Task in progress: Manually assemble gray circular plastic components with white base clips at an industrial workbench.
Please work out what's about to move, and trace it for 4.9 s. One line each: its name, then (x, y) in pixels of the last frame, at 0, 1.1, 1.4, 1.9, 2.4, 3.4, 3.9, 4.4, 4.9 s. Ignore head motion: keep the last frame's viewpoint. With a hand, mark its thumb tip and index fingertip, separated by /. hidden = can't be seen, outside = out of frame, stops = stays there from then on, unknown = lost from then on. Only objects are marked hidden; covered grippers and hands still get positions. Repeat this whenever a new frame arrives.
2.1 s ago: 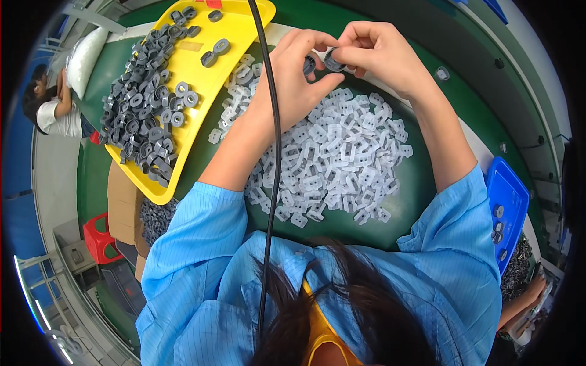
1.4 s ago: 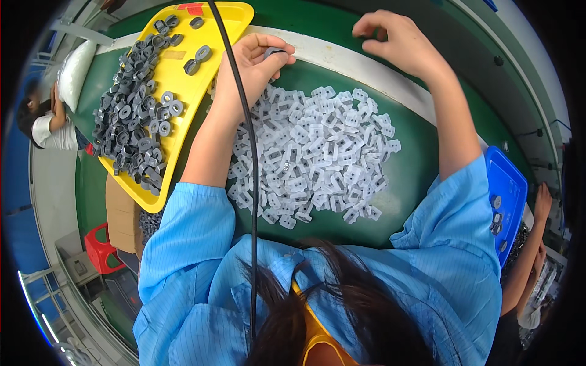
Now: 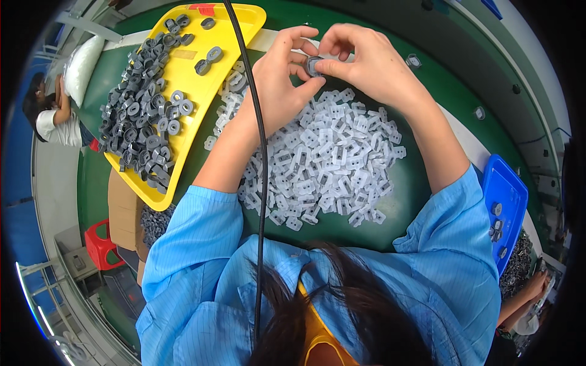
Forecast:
gray round cap: (313, 66) (317, 86) (356, 35) (455, 96) stops
gray round cap: (214, 55) (214, 55) (212, 53) (291, 28) (308, 47) (319, 46) (320, 48) (366, 37) (467, 108)
gray round cap: (202, 67) (202, 67) (227, 59) (282, 48) (295, 65) (304, 57) (292, 43) (300, 43) (292, 50)
white base clip: hidden hidden hidden (333, 89) (328, 58) hidden hidden hidden hidden
left hand: (321, 82)/(317, 35) (331, 97)/(339, 30) (222, 51)/(217, 31) (270, 29)/(285, 24) (295, 42)/(305, 44) (306, 41)/(310, 39) (301, 37)/(304, 36) (292, 39)/(292, 29) (307, 59)/(296, 36)
right hand: (321, 65)/(327, 55) (339, 81)/(326, 67) (364, 36)/(363, 28) (346, 87)/(337, 77) (335, 59)/(337, 58) (325, 44)/(322, 41) (328, 54)/(324, 39) (360, 37)/(363, 29) (329, 97)/(332, 92)

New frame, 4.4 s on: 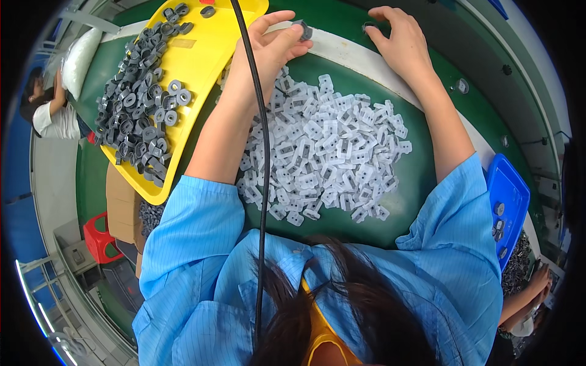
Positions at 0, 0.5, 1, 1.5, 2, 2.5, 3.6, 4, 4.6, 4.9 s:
gray round cap: (371, 27) (479, 105) stops
gray round cap: (303, 30) (294, 38) (288, 36) (287, 35) (304, 40) (317, 52) (392, 24) stops
gray round cap: hidden hidden hidden hidden hidden hidden hidden (229, 3) (288, 28) (305, 26)
gray round cap: hidden hidden hidden hidden hidden hidden hidden hidden (272, 49) (298, 47)
white base clip: hidden hidden (305, 77) (307, 74) (307, 42) hidden hidden hidden hidden hidden
white base clip: hidden hidden hidden hidden hidden hidden (300, 73) (324, 60) (330, 64) (312, 29)
left hand: (295, 26)/(294, 17) (309, 48)/(299, 25) (299, 47)/(290, 24) (300, 46)/(289, 25) (319, 49)/(305, 32) (330, 66)/(328, 43) (205, 76)/(207, 62) (240, 14)/(244, 19) (300, 50)/(294, 35) (309, 52)/(301, 32)
right hand: (365, 27)/(368, 19) (333, 88)/(336, 83) (317, 72)/(323, 67) (319, 76)/(321, 63) (314, 43)/(314, 41) (325, 51)/(324, 50) (307, 56)/(287, 47) (336, 49)/(333, 41) (331, 57)/(337, 54) (317, 31)/(322, 28)

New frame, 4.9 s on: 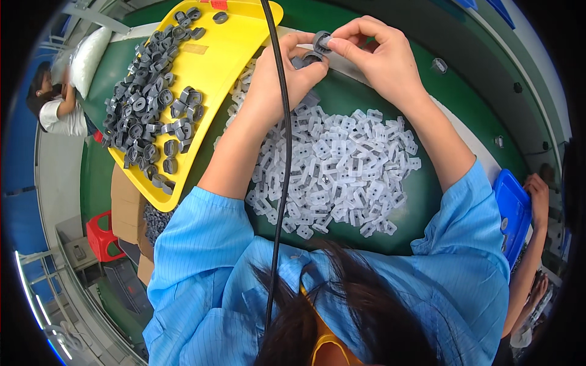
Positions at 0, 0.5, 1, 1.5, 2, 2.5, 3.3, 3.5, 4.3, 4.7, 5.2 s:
gray round cap: (322, 41) (337, 62) (363, 38) (372, 40) (505, 146) stops
gray round cap: (311, 59) (320, 74) (319, 56) (263, 45) (282, 49) (298, 46) (320, 54) (320, 52) (380, 35) (492, 123) (492, 123)
gray round cap: hidden hidden hidden hidden hidden hidden hidden hidden (304, 84) (299, 66) (309, 55)
white base clip: hidden hidden hidden (306, 83) (324, 76) (327, 76) (321, 50) hidden hidden hidden hidden
white base clip: hidden hidden hidden hidden hidden hidden (333, 83) (333, 83) (333, 83) (350, 73) (351, 51)
left hand: (323, 65)/(315, 44) (329, 81)/(329, 52) (313, 58)/(306, 49) (277, 30)/(288, 22) (292, 39)/(298, 30) (304, 46)/(302, 32) (331, 63)/(313, 40) (334, 66)/(320, 41) (310, 71)/(319, 51) (318, 68)/(319, 56) (332, 66)/(318, 30)
right hand: (331, 45)/(336, 41) (342, 59)/(335, 55) (362, 38)/(363, 36) (376, 33)/(376, 22) (336, 75)/(319, 72) (332, 70)/(329, 62) (325, 53)/(329, 54) (328, 53)/(330, 51) (380, 29)/(385, 18) (356, 76)/(352, 64) (356, 53)/(356, 51)

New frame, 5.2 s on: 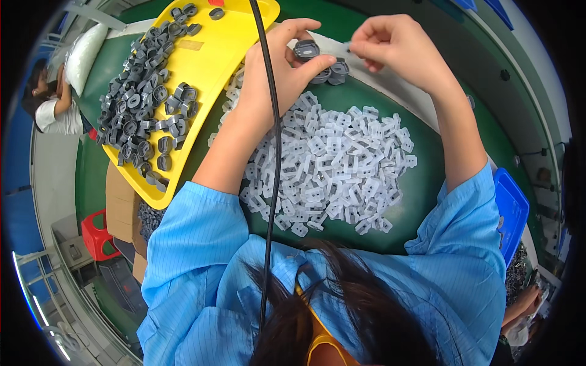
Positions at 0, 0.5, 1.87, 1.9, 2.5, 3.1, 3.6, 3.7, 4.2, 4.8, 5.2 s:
gray round cap: (306, 49) (313, 55) (313, 50) (311, 49) (323, 54) (362, 46) (474, 124) (490, 142) stops
gray round cap: (338, 70) (338, 70) (338, 70) (338, 70) (338, 70) (338, 70) (308, 37) (310, 33) (315, 39) (326, 46) (331, 45)
gray round cap: hidden hidden hidden hidden hidden hidden (320, 56) (316, 55) (299, 51) (305, 58) (302, 48)
white base clip: (348, 47) hidden (316, 50) (315, 50) (323, 54) hidden hidden hidden hidden hidden hidden
white base clip: hidden hidden hidden hidden hidden hidden hidden hidden (322, 35) (325, 45) (329, 45)
left hand: (329, 62)/(315, 25) (326, 60)/(326, 15) (324, 59)/(315, 16) (323, 57)/(316, 16) (335, 67)/(335, 28) (331, 106)/(345, 65) (317, 49)/(310, 32) (319, 48)/(312, 36) (321, 53)/(303, 33) (321, 58)/(315, 38) (331, 59)/(324, 33)
right hand: (353, 49)/(354, 47) (318, 54)/(325, 53) (325, 47)/(325, 45) (322, 49)/(323, 48) (328, 56)/(328, 55) (363, 48)/(354, 42) (385, 86)/(371, 76) (383, 112)/(367, 101) (333, 33)/(334, 34) (331, 45)/(334, 48) (338, 42)/(333, 44)

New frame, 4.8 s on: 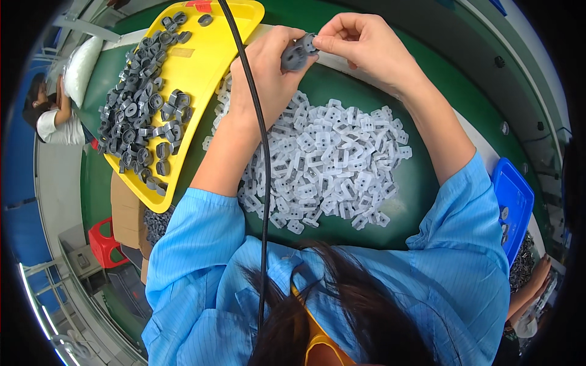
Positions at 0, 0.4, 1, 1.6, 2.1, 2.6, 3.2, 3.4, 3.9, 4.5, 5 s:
gray round cap: (309, 44) (313, 42) (306, 47) (426, 65) stops
gray round cap: (293, 58) (286, 48) (282, 31) (260, 35) (288, 39) (300, 45) (317, 49) (313, 48) (363, 29) (421, 58) (421, 58)
gray round cap: hidden hidden (282, 52) (245, 56) (258, 53) (279, 60) (281, 60) (279, 58) (263, 48) (297, 49) (304, 56)
white base clip: hidden hidden hidden hidden hidden hidden hidden hidden hidden (302, 41) (309, 54)
left hand: (309, 56)/(301, 37) (318, 56)/(309, 31) (269, 28)/(285, 23) (259, 26)/(269, 21) (298, 50)/(284, 27) (315, 60)/(305, 33) (319, 64)/(309, 41) (314, 61)/(302, 37) (279, 39)/(276, 32) (313, 61)/(299, 41) (322, 61)/(313, 38)
right hand: (317, 42)/(321, 45) (324, 39)/(320, 41) (311, 44)/(317, 40) (327, 95)/(312, 92) (311, 50)/(313, 47) (311, 46)/(315, 41) (320, 52)/(318, 49) (315, 46)/(314, 45) (344, 29)/(350, 25) (306, 43)/(310, 40) (310, 48)/(307, 43)

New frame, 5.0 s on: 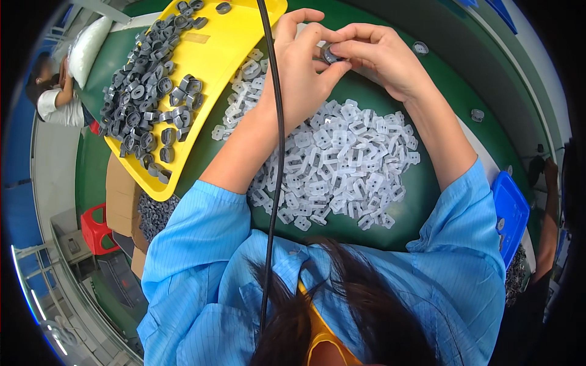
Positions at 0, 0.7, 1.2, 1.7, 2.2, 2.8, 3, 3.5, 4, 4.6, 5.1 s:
gray round cap: (331, 53) (352, 37) (400, 47) (448, 65) stops
gray round cap: hidden hidden (218, 72) (243, 36) (322, 31) (331, 40) (330, 43) (340, 52) (384, 29) (381, 34) (381, 34)
handful of gray round caps: (188, 91) (188, 91) (196, 82) (225, 44) (302, 44) (316, 51) (315, 52) (318, 56) (302, 42) (287, 31) (296, 32)
white base clip: hidden hidden hidden hidden (322, 65) (332, 40) (330, 43) hidden hidden hidden hidden
left hand: (342, 61)/(336, 37) (294, 64)/(315, 30) (205, 85)/(212, 59) (237, 46)/(234, 28) (319, 45)/(314, 21) (325, 52)/(326, 30) (327, 54)/(327, 32) (334, 62)/(333, 35) (324, 49)/(310, 33) (304, 32)/(297, 19) (308, 42)/(296, 17)
right hand: (332, 46)/(329, 41) (361, 39)/(359, 29) (385, 22)/(387, 6) (332, 49)/(326, 41) (331, 63)/(331, 60) (342, 39)/(346, 36) (338, 39)/(343, 39) (345, 50)/(340, 49) (385, 30)/(389, 23) (320, 83)/(319, 75) (324, 80)/(329, 71)

